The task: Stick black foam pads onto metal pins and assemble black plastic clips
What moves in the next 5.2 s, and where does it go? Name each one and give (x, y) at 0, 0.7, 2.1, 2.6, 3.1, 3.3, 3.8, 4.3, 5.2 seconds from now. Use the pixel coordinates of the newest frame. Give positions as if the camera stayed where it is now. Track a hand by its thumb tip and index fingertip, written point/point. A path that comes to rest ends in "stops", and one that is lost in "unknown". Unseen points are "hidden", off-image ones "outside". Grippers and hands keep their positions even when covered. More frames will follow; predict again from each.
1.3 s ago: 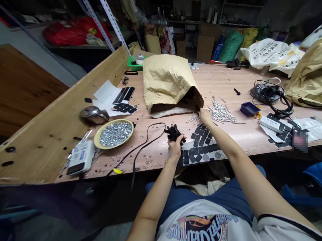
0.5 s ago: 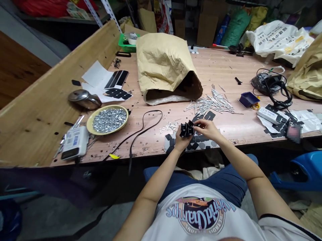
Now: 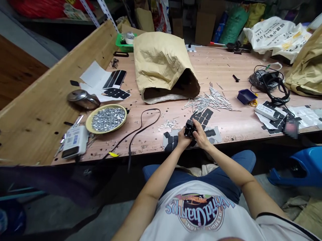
bunch of black plastic clips: (190, 129) (186, 125) (192, 136) (187, 131) (199, 135) (203, 138) (203, 142) (205, 142) (206, 142)
thin metal pin: hidden hidden (242, 114) (233, 119) (222, 124) (218, 133) hidden hidden hidden
right hand: (193, 131)/(189, 119) (197, 114)/(193, 110) (202, 138)/(196, 137) unknown

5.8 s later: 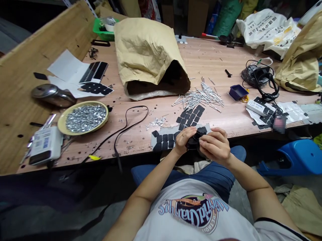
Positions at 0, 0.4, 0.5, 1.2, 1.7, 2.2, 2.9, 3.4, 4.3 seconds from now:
bunch of black plastic clips: (196, 139) (195, 138) (195, 137) (192, 135) (189, 132) (195, 133) (194, 133) (188, 126) (191, 130)
thin metal pin: hidden hidden hidden hidden (210, 103) (198, 136) hidden hidden hidden
thin metal pin: hidden hidden hidden hidden hidden (217, 109) (217, 109) (219, 106) (196, 141)
left hand: (194, 137)/(197, 133) (193, 136)/(196, 131) (193, 136)/(195, 131) (192, 133)/(193, 128) (189, 130)/(190, 125) (192, 131)/(195, 126) (193, 132)/(194, 127) (192, 126)/(189, 126) (191, 128)/(191, 127)
right hand: (200, 143)/(197, 147) (200, 140)/(198, 144) (200, 139)/(198, 143) (204, 118)/(200, 115) (211, 106)/(209, 100) (204, 142)/(203, 142) (206, 122)/(202, 117) (215, 104)/(216, 111) (198, 143)/(193, 145)

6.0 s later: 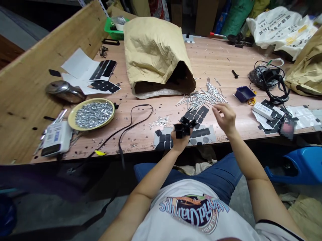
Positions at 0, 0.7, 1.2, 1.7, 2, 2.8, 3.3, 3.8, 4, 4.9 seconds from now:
bunch of black plastic clips: (184, 127) (189, 125) (184, 124) (196, 125) (201, 131) (204, 126) (212, 113) (209, 108) (210, 110) (207, 108)
thin metal pin: hidden (217, 111) (218, 111) (217, 143) (197, 145) hidden hidden hidden hidden hidden
black plastic clip with pin: hidden hidden hidden hidden hidden hidden hidden (221, 114) (226, 114) (204, 142)
left hand: (192, 126)/(188, 129) (196, 127)/(191, 130) (193, 126)/(188, 128) (196, 125)/(194, 123) (200, 130)/(200, 126) (206, 130)/(203, 127) (219, 116)/(215, 115) (213, 110)/(204, 103) (216, 116)/(213, 108) (205, 145)/(203, 147)
right hand: (212, 110)/(208, 108) (218, 112)/(218, 111) (223, 114)/(219, 112) (225, 144)/(228, 145) (202, 155)/(195, 157) (207, 142)/(204, 132) (216, 115)/(214, 112) (220, 116)/(223, 111) (223, 116)/(227, 110) (204, 147)/(198, 135)

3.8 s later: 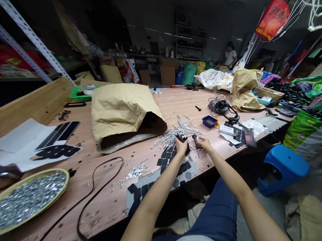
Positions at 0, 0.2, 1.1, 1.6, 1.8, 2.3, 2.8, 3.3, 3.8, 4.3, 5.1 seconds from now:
black plastic clip with pin: (195, 141) (198, 140) (185, 176) (180, 190) (182, 178) (177, 167) (170, 170) (174, 178) (183, 176) (192, 165) hidden
left hand: (187, 140)/(178, 135) (191, 145)/(186, 138) (186, 179)/(185, 182) (170, 187)/(171, 188) (147, 174)/(148, 175) (146, 157)/(148, 157) (159, 162)/(158, 166) (162, 169)/(162, 169) (157, 167)/(157, 169) (150, 169)/(152, 172) (142, 172)/(144, 175)
right hand: (195, 143)/(197, 137) (196, 142)/(198, 136) (186, 181)/(177, 170) (183, 192)/(176, 192) (180, 179)/(173, 178) (173, 170)/(168, 167) (167, 172)/(163, 171) (169, 178)/(165, 177) (188, 175)/(183, 172) (187, 172)/(183, 170) (185, 159)/(180, 160)

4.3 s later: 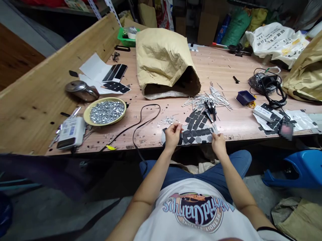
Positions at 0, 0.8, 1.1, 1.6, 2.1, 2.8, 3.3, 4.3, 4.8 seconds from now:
black plastic clip with pin: hidden hidden (208, 118) (195, 124) (193, 129) (194, 130) (195, 132) (196, 134) (197, 134)
left hand: (182, 124)/(182, 127) (175, 124)/(176, 127) (176, 122)/(177, 122) (183, 120)/(181, 121) (186, 123)/(179, 118) (189, 126)/(189, 125) (190, 127)/(190, 127) (192, 131)/(192, 131) (192, 131)/(192, 130)
right hand: (208, 139)/(204, 137) (209, 128)/(204, 128) (207, 124)/(209, 128) (194, 126)/(189, 123) (191, 129)/(189, 130) (192, 130)/(193, 134) (193, 131)/(194, 135) (193, 133)/(196, 140) (194, 133)/(196, 140)

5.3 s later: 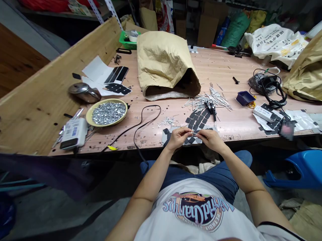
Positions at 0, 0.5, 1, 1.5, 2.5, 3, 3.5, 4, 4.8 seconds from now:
black plastic clip with pin: (197, 135) (197, 135) (200, 140) (215, 134) (193, 158) hidden hidden hidden hidden
black plastic clip with pin: hidden hidden hidden hidden hidden (212, 116) (193, 124) (193, 130) (207, 132)
left hand: (193, 133)/(193, 133) (193, 132)/(192, 132) (195, 134)/(194, 133) (181, 125)/(182, 123) (179, 126)/(180, 125) (175, 121)/(176, 121) (184, 120)/(180, 120) (188, 125)/(182, 118) (191, 129)/(187, 121)
right hand: (195, 134)/(196, 138) (194, 134)/(195, 138) (203, 142)/(198, 138) (206, 141)/(203, 138) (195, 152)/(191, 149) (213, 122)/(210, 126) (194, 126)/(189, 123) (192, 130)/(191, 131) (205, 136)/(201, 133)

